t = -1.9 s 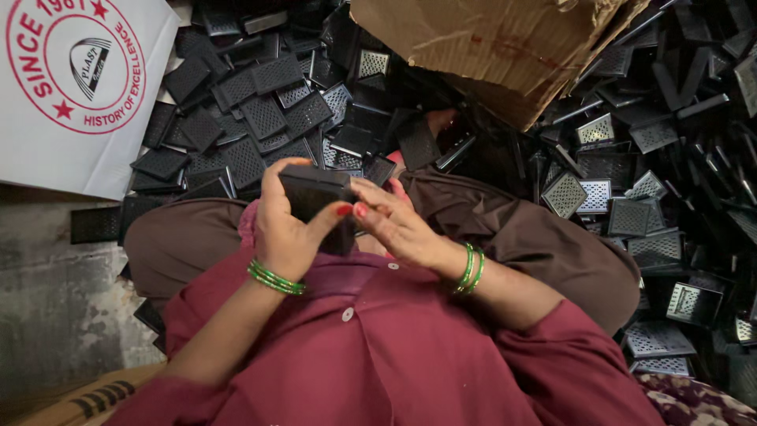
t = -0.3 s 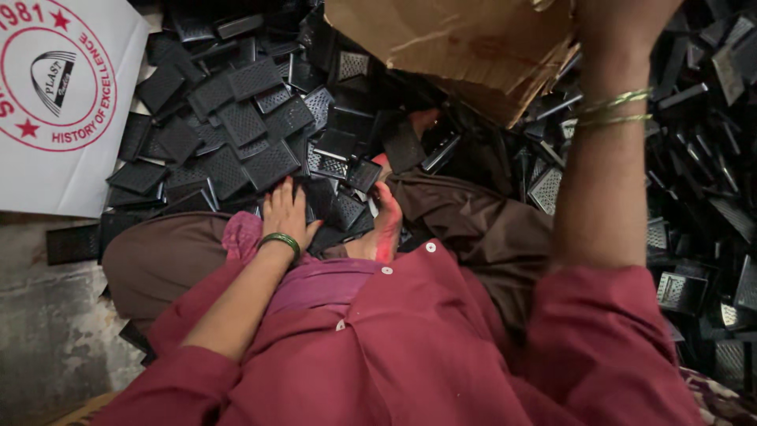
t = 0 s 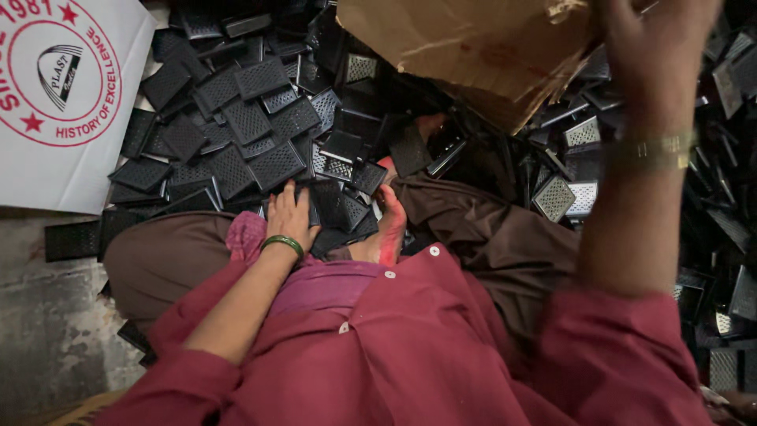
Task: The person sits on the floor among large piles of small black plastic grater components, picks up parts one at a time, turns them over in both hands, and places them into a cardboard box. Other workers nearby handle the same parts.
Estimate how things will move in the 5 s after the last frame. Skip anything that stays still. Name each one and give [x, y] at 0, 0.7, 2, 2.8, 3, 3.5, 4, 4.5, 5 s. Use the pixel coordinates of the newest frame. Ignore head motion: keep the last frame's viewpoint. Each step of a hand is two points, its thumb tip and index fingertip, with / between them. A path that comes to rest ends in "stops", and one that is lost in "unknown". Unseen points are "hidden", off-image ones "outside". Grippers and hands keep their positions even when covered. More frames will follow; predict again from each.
black perforated grater half: hidden [300, 204] [376, 228] [352, 197] [358, 195] [573, 33] hidden hidden hidden
black perforated grater half: hidden [574, 129] [389, 225] [361, 196] [362, 196] [579, 33] hidden hidden hidden
black perforated grater half: hidden [339, 203] [339, 203] [339, 203] [339, 203] [339, 203] [339, 203] [339, 203] [338, 149]
left hand: [317, 228]/[303, 186] [315, 212]/[289, 186] [381, 272]/[369, 197] [350, 213]/[338, 187] [352, 227]/[348, 202] [310, 202]/[294, 182] [279, 193]/[268, 184] [352, 160]/[331, 137] [343, 172]/[338, 140]
right hand: [626, 19]/[641, 8] [558, 138]/[601, 113] [400, 274]/[390, 197] [382, 230]/[378, 195] [390, 221]/[375, 199] [551, 53]/[596, 33] [583, 22]/[611, 25] [614, 124]/[651, 113] [565, 85]/[580, 64]

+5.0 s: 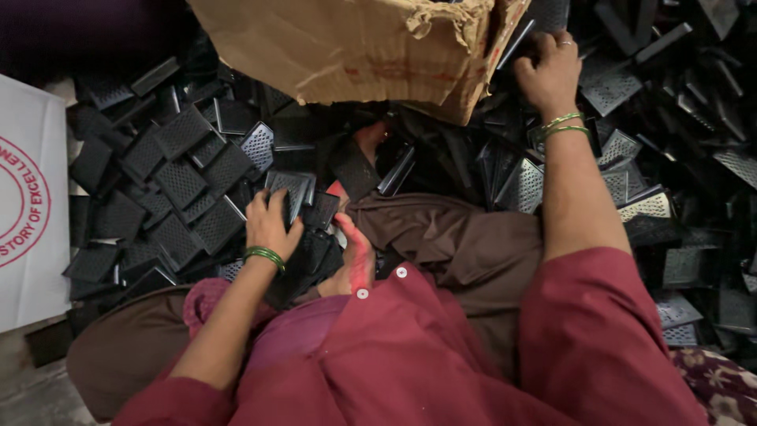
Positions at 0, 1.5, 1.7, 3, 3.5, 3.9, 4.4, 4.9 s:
black perforated grater half: [287, 195] [338, 296] [341, 300] [351, 312] [342, 311] [332, 291] [341, 282] [302, 313]
black perforated grater half: [544, 21] [342, 312] [353, 326] [356, 339] [348, 317] [336, 293] [342, 289] [301, 319]
left hand: [298, 220]/[282, 189] [343, 360]/[320, 281] [349, 362]/[322, 283] [356, 384]/[334, 301] [362, 378]/[324, 292] [342, 345]/[289, 289] [313, 325]/[306, 287] [256, 274]/[270, 280]
right hand: [519, 60]/[532, 31] [349, 345]/[324, 261] [362, 349]/[329, 266] [372, 384]/[334, 286] [365, 374]/[336, 279] [341, 330]/[335, 272] [352, 296]/[338, 263] [326, 345]/[335, 327]

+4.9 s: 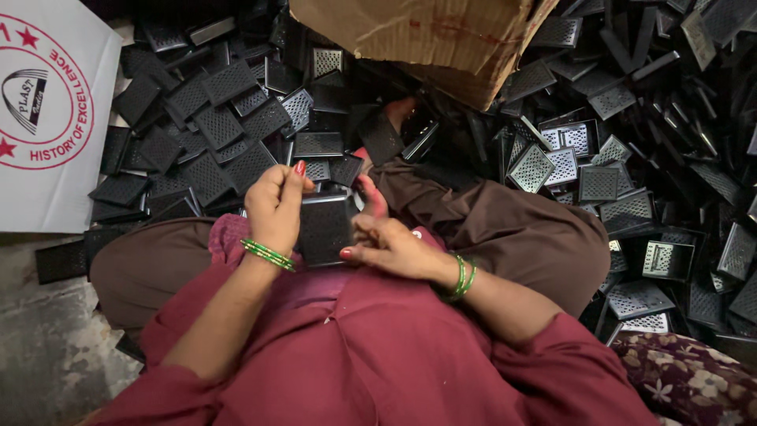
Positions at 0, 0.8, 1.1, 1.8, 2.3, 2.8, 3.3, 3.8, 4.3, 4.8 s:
black perforated grater half: hidden [277, 157] [277, 157] [277, 157] [277, 157] [277, 157] [277, 171] [343, 271] [346, 274] [329, 197]
black perforated grater half: hidden hidden hidden hidden hidden hidden [511, 102] [589, 67] [420, 114] [337, 198]
left hand: [300, 171]/[307, 185] [303, 234]/[290, 210] [301, 221]/[272, 182] [301, 187]/[264, 157] [300, 194]/[263, 167] [295, 210]/[273, 180] [269, 194]/[261, 190] [341, 254]/[347, 244] [341, 296]/[357, 253] [332, 229]/[319, 164]

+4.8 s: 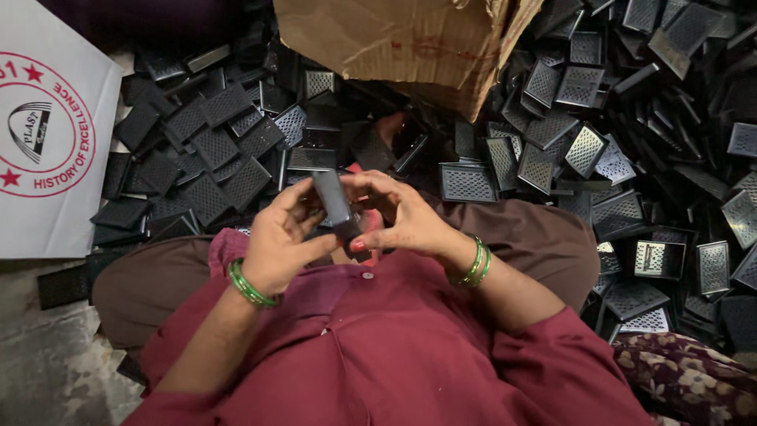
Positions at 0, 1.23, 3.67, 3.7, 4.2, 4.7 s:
black perforated grater half: [331, 211] [245, 248] [239, 260] [238, 260] [309, 30] outside
black perforated grater half: [341, 211] [257, 254] [242, 261] [241, 262] [311, 32] outside
left hand: [336, 242]/[321, 178] [251, 289]/[260, 226] [232, 235]/[224, 230] [233, 236]/[225, 231] [230, 232]/[227, 237] [251, 245]/[240, 243]
right hand: [356, 249]/[340, 181] [314, 284]/[302, 216] [282, 289]/[282, 247] [282, 289]/[282, 247] [356, 109]/[387, 54] unknown

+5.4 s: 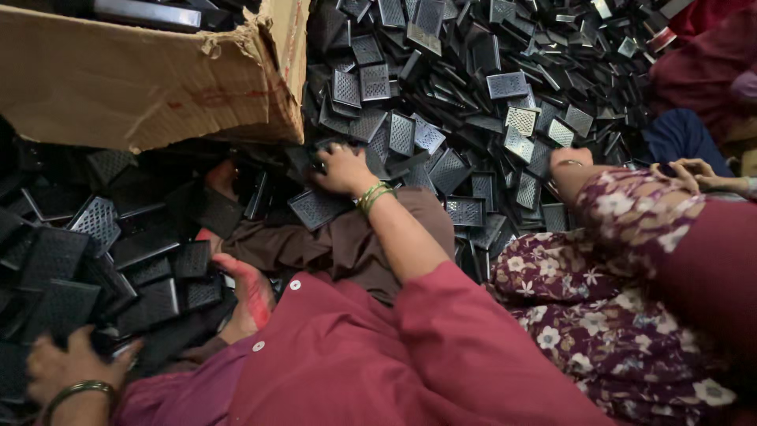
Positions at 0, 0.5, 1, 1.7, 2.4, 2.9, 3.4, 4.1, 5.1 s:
black perforated grater half: hidden hidden hidden [162, 341] [200, 402] [211, 375] [172, 309] hidden [227, 271]
black perforated grater half: hidden hidden hidden [335, 135] [257, 351] [292, 229] [377, 76] hidden hidden
black perforated grater half: hidden hidden hidden hidden hidden hidden hidden [385, 56] [288, 226]
left hand: [138, 349]/[76, 335] [110, 361]/[77, 355] [184, 347]/[145, 334] [155, 355]/[142, 347] [211, 385]/[215, 371] [226, 381]/[207, 360] unknown
right hand: [311, 179]/[316, 155] [344, 183]/[335, 166] [314, 227]/[303, 192] [349, 134]/[353, 123] [274, 370]/[234, 355] [313, 242]/[282, 208] [384, 51]/[380, 54] [378, 56]/[385, 39] [310, 265]/[263, 210]

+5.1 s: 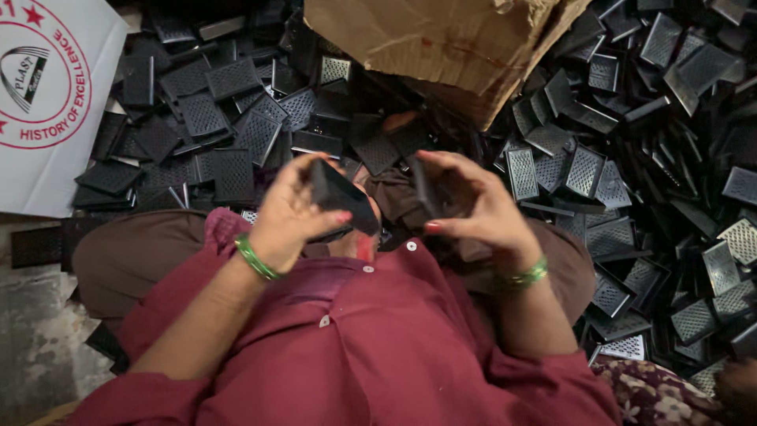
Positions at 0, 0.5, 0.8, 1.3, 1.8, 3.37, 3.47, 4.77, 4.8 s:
black perforated grater half: [341, 199] [353, 211] [353, 211] [348, 219] [347, 189] hidden hidden hidden hidden
black perforated grater half: [427, 189] [369, 213] [371, 216] [368, 225] [366, 198] hidden hidden hidden hidden
left hand: [338, 219]/[323, 158] [355, 249]/[349, 179] [355, 248]/[350, 182] [352, 252]/[346, 184] [349, 210]/[349, 186] [281, 247]/[280, 236] [282, 248]/[280, 238] [283, 224]/[279, 225] [284, 224]/[279, 225]
right hand: [425, 234]/[416, 163] [377, 253]/[362, 184] [377, 253]/[362, 184] [372, 257]/[357, 188] [358, 234]/[366, 171] outside outside [497, 116]/[523, 114] [498, 118]/[523, 117]

